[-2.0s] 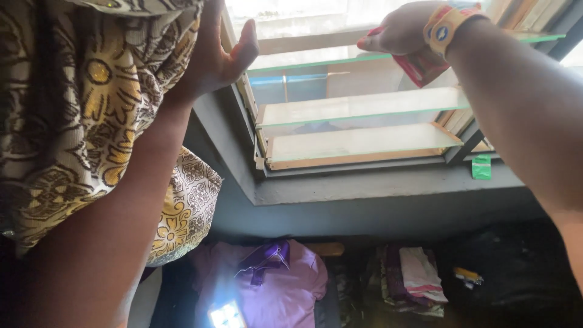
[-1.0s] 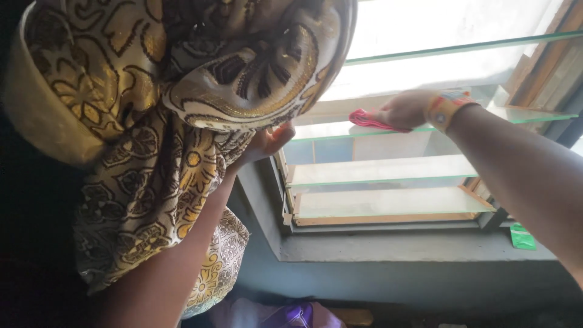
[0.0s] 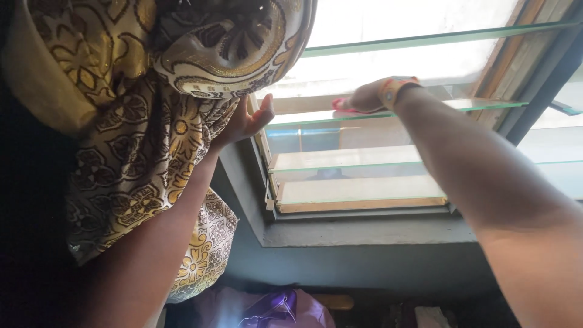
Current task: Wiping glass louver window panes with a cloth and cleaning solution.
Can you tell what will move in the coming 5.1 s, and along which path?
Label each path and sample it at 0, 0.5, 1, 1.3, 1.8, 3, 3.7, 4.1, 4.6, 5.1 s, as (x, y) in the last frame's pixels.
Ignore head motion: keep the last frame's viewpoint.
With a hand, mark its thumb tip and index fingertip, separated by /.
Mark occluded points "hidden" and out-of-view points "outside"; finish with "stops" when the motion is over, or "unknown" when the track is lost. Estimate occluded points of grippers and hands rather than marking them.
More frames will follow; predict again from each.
pink and white cleaning cloth: (346, 107) (266, 125) (462, 110) (393, 136) (472, 152) (391, 123) (295, 130) (424, 114) (268, 135) (509, 133)
left hand: (269, 103)/(254, 82) (267, 108)/(252, 72) (268, 105)/(262, 66) (267, 102)/(260, 76) (266, 101)/(255, 79) (272, 101)/(266, 63) (270, 94)/(262, 60) (273, 99)/(266, 60) (263, 96)/(261, 82) (262, 106)/(246, 86)
right hand: (336, 106)/(354, 103) (268, 127)/(268, 123) (455, 127)/(462, 114) (406, 150)/(397, 127) (525, 149)/(503, 136) (416, 118)/(409, 106) (320, 121)/(303, 112) (405, 130)/(407, 115) (275, 150)/(268, 121) (510, 140)/(513, 127)

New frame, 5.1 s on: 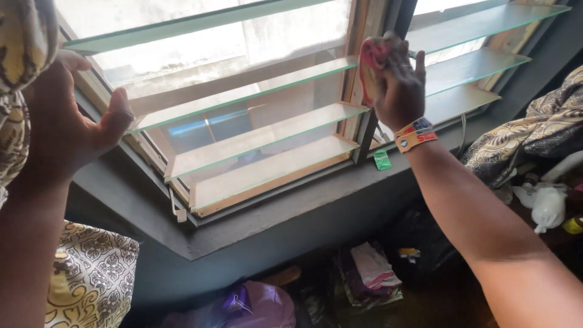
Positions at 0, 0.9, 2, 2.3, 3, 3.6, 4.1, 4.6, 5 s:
pink and white cleaning cloth: (372, 67) (300, 119) (280, 138) (319, 108) (171, 151) (272, 148) (260, 152) (253, 198) (227, 172)
left hand: (118, 93)/(82, 73) (108, 88)/(80, 68) (108, 90)/(69, 63) (113, 89)/(86, 59) (124, 84)/(95, 45) (138, 86)/(108, 50) (137, 89)/(101, 53) (131, 89)/(113, 73) (130, 96)/(105, 73)
right hand: (373, 73)/(373, 61) (302, 113)/(302, 112) (283, 137)/(289, 130) (320, 105)/(336, 115) (177, 151)/(195, 156) (274, 142)/(273, 140) (248, 139)/(257, 143) (255, 182)/(246, 172) (251, 148)/(226, 146)

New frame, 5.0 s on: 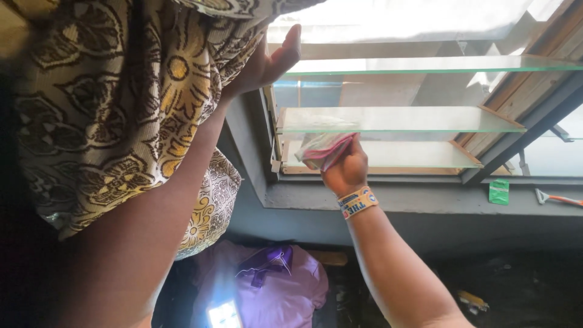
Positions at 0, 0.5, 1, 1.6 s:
pink and white cleaning cloth: (324, 149) (305, 124) (481, 143) (442, 166)
left hand: (276, 43)/(268, 14) (271, 39)/(273, 29) (273, 46)/(256, 16) (265, 43)/(256, 13)
right hand: (358, 133)/(333, 121) (332, 112)/(318, 99) (522, 146)/(498, 121) (488, 158)/(472, 141)

